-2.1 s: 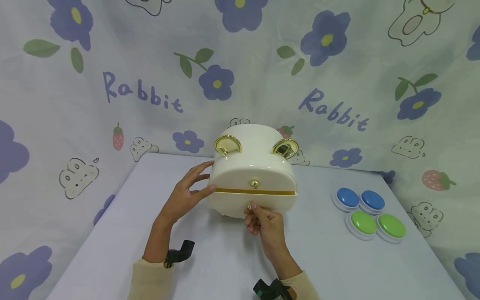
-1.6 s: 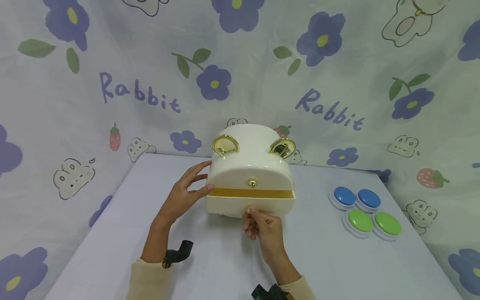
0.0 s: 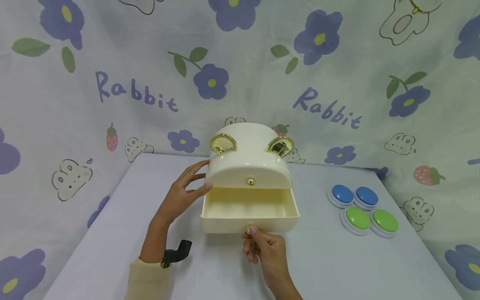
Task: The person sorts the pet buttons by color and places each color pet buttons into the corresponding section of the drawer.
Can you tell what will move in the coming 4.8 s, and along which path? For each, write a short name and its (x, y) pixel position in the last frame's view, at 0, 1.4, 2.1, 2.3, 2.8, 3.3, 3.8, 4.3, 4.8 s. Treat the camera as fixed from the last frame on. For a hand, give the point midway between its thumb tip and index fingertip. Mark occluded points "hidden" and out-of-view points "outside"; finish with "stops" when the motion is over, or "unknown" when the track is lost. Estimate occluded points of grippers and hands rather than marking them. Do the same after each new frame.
cream rectangular drawer with gold knob: (250, 215) (249, 221) (249, 224) (250, 224) (260, 231) (260, 232) (262, 236) stops
right hand: (238, 236) (237, 249) (238, 254) (240, 254) (249, 257) (251, 261) (300, 247) (353, 219) (353, 223)

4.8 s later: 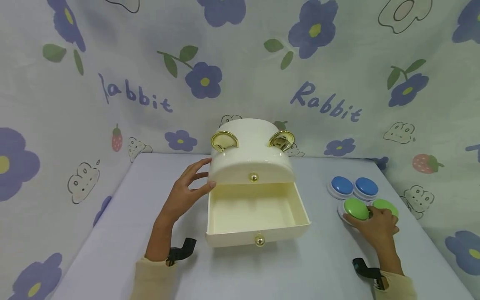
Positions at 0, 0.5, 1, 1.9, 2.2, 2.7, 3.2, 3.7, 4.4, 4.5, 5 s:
green pet button with white base: (355, 210) (345, 201) (310, 201) (244, 207) (236, 219) stops
right hand: (351, 213) (341, 206) (304, 206) (235, 213) (231, 214) (276, 213) (346, 199) (380, 208) (386, 216) (386, 216) (379, 209)

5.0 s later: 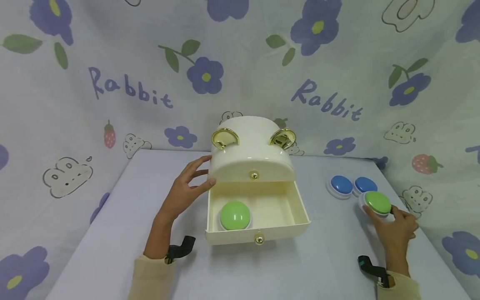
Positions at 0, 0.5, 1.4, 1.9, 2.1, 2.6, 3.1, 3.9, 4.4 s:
green pet button with white base: (377, 203) (356, 198) (332, 203) (314, 204) (303, 204) (286, 202) (263, 203) stops
right hand: (377, 208) (356, 202) (328, 204) (311, 204) (301, 205) (288, 207) (278, 205) (249, 250) (247, 244)

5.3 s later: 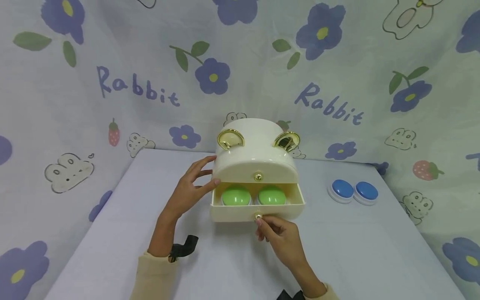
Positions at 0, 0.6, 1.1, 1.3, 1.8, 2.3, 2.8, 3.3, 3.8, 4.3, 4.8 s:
cream rectangular drawer with gold knob: (257, 208) (256, 203) (256, 197) (256, 196) (256, 193) stops
cream rounded drawer with gold knob: hidden hidden (250, 207) (250, 207) (250, 207) (250, 207) (252, 205) (252, 205) (252, 209) (252, 214) (254, 219)
right hand: (248, 225) (248, 217) (247, 208) (246, 207) (246, 203) (247, 200) (248, 210) (243, 211) (243, 220) (243, 232) (244, 241)

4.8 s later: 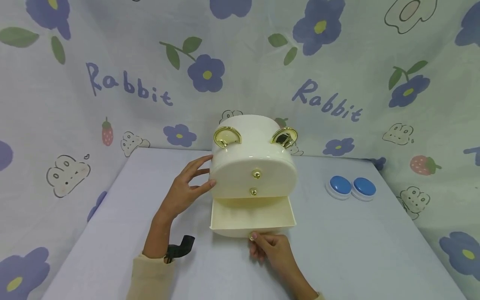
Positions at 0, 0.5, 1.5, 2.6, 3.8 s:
cream rounded drawer with gold knob: (252, 218) (253, 224) (255, 229) stops
blue pet button with white base: (340, 187) (340, 187) (340, 187) (341, 189) (329, 194)
right hand: (242, 241) (243, 252) (317, 210) (337, 192) (325, 197)

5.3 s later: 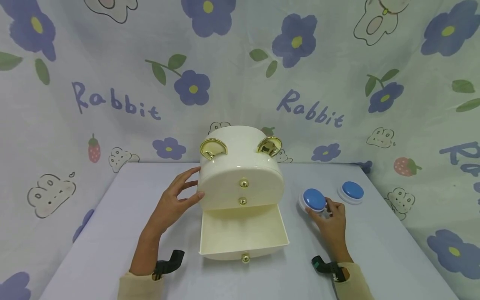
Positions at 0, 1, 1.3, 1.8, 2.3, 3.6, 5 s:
blue pet button with white base: (313, 201) (309, 206) (307, 208) (305, 210) (303, 212) (246, 238) (246, 238)
right hand: (309, 206) (305, 211) (303, 213) (300, 216) (299, 217) (276, 226) (350, 196)

